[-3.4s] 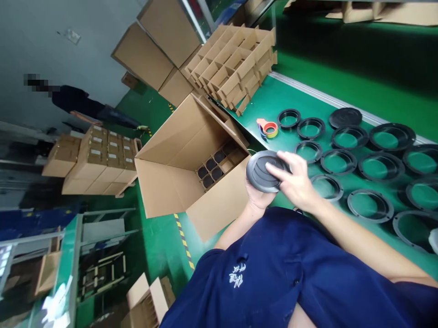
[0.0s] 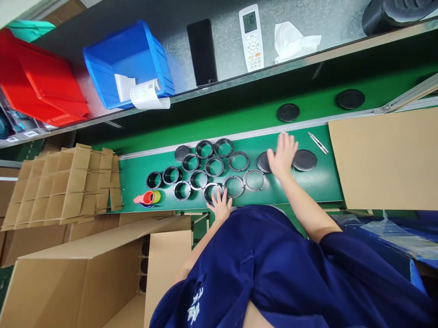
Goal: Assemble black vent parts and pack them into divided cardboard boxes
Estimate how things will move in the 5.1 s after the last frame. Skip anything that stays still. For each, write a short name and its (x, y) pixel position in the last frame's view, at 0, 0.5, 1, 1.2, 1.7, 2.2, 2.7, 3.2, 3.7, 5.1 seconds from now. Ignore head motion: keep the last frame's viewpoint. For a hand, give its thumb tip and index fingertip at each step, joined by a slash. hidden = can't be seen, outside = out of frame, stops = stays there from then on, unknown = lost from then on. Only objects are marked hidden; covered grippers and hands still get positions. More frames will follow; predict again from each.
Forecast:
black louvered vent cover: (305, 160) (303, 156) (239, 172) (232, 180) (235, 191) (233, 191) (255, 182) stops
black louvered vent cover: (288, 113) (288, 113) (288, 113) (288, 113) (288, 113) (288, 113) (288, 113) (288, 113) (272, 115) (233, 178)
left hand: (230, 199)/(226, 190) (227, 198)/(224, 188) (231, 172)/(240, 166) (217, 173)/(234, 169) (218, 178)/(239, 176) (220, 180)/(239, 180) (226, 183)/(238, 185) (226, 192)/(233, 194) (220, 188)/(224, 189) (213, 166)/(234, 166)
right hand: (271, 153)/(281, 140) (309, 147)/(312, 153) (249, 178)/(254, 179) (243, 182)/(245, 180) (244, 175)/(236, 180) (238, 201)/(231, 187) (249, 192)/(254, 170) (245, 184)/(247, 171) (273, 109)/(274, 112) (239, 172)/(233, 165)

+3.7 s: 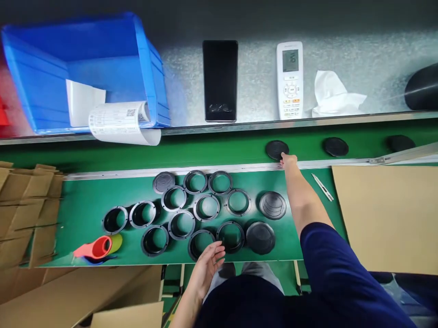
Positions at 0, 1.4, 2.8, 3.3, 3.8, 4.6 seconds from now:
black louvered vent cover: (276, 150) (239, 240) (245, 200) stops
black louvered vent cover: (335, 147) (335, 147) (321, 147) (273, 158) (227, 215) (227, 230)
left hand: (216, 245)/(220, 243) (211, 220)/(240, 221) (216, 227)/(216, 228) (234, 210)/(231, 206) (205, 224)/(227, 216) (199, 250)/(227, 239)
right hand: (279, 146)/(280, 149) (253, 242)/(239, 222) (306, 146)/(307, 144) (283, 157)/(284, 165) (244, 230)/(235, 219) (230, 284)/(220, 251)

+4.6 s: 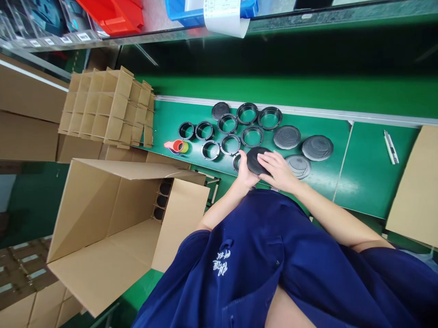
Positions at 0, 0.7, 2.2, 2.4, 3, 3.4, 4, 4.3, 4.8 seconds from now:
black louvered vent cover: (298, 167) (298, 167) (230, 174) (160, 202) (183, 180) (185, 180) (179, 181) stops
black louvered vent cover: (259, 161) (262, 161) (181, 195) (133, 226) (151, 237) (169, 229) (183, 224) (182, 223) (176, 223)
black plastic vent ring: hidden hidden (228, 178) (163, 205) hidden hidden hidden hidden hidden
black plastic vent ring: hidden hidden (196, 181) (154, 214) (164, 232) hidden hidden hidden hidden
left hand: (242, 152)/(265, 152) (236, 168)/(245, 173) (203, 192)/(180, 184) (156, 214)/(138, 223) (162, 233)/(154, 238) (180, 224)/(172, 225) (191, 220)/(186, 224) (193, 220)/(183, 227) (188, 222)/(177, 226)
right hand: (262, 172)/(257, 157) (256, 174)/(259, 152) (222, 189)/(220, 161) (170, 209)/(155, 190) (186, 185)/(179, 175) (185, 182)/(182, 174) (171, 192)/(173, 185) (186, 206)/(181, 205) (186, 210)/(181, 209)

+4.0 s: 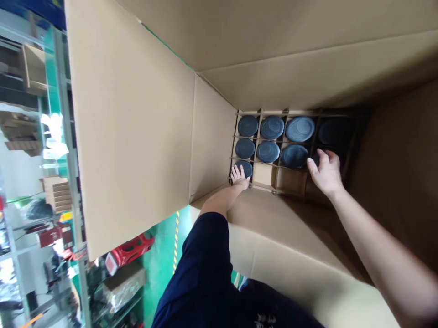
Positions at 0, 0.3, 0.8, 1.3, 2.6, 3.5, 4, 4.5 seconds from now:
black round vent assembly: outside outside outside outside outside (289, 180) hidden hidden
black louvered vent cover: outside outside outside outside outside (268, 175) (263, 172) hidden
left hand: (249, 178)/(241, 166) (250, 181)/(236, 165) (249, 183)/(237, 161) (338, 211)/(336, 174) outside (269, 187)/(275, 172) (265, 182)/(270, 170) (349, 223)/(343, 200)
right hand: (309, 160)/(318, 151) (277, 186)/(275, 169) (272, 190)/(269, 172) (325, 323)/(313, 292) outside (283, 190)/(284, 173) unknown

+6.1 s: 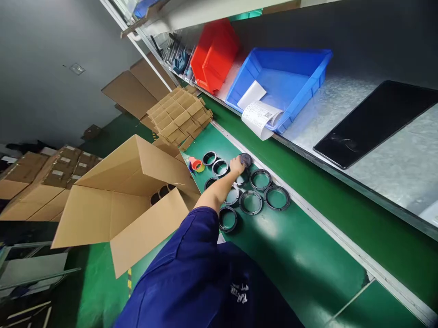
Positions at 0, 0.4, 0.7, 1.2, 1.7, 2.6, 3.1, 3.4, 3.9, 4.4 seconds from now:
black louvered vent cover: (244, 160) (252, 158) (274, 208) (272, 264) stops
black louvered vent cover: hidden hidden (340, 266) (265, 291) (207, 299) (194, 303) (215, 248) (263, 198) (273, 211) (277, 221)
left hand: (245, 165)/(240, 158) (249, 153)/(244, 149) (269, 197)/(269, 192) (269, 251)/(286, 252) (244, 236)/(260, 255) (234, 229)/(250, 263) (238, 213)/(248, 237) (226, 194)/(240, 206) (215, 204)/(220, 213) (227, 226)/(228, 229)

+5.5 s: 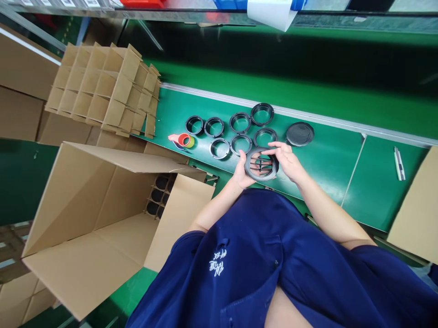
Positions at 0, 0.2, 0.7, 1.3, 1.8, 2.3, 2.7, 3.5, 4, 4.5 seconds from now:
black louvered vent cover: (262, 164) (260, 162) (263, 137) (268, 142) (291, 139) (156, 201) (176, 197) (181, 206) (162, 203) (204, 197)
black louvered vent cover: (300, 134) (300, 134) (300, 134) (300, 134) (256, 155) (202, 180) (167, 179) (191, 180) hidden hidden
black plastic vent ring: (265, 138) (265, 138) (265, 138) hidden hidden (158, 196) hidden hidden (166, 198) hidden
left hand: (241, 148)/(266, 151) (239, 146)/(263, 151) (236, 144)/(250, 149) (257, 156)/(255, 153) (290, 154)/(290, 129) (164, 200)/(142, 201) (180, 201)/(171, 190) (183, 211)/(178, 199) (167, 208)/(152, 198) (206, 205)/(192, 186)
right hand: (277, 150)/(263, 154) (274, 152)/(263, 147) (251, 152)/(263, 129) (266, 135)/(275, 121) unknown

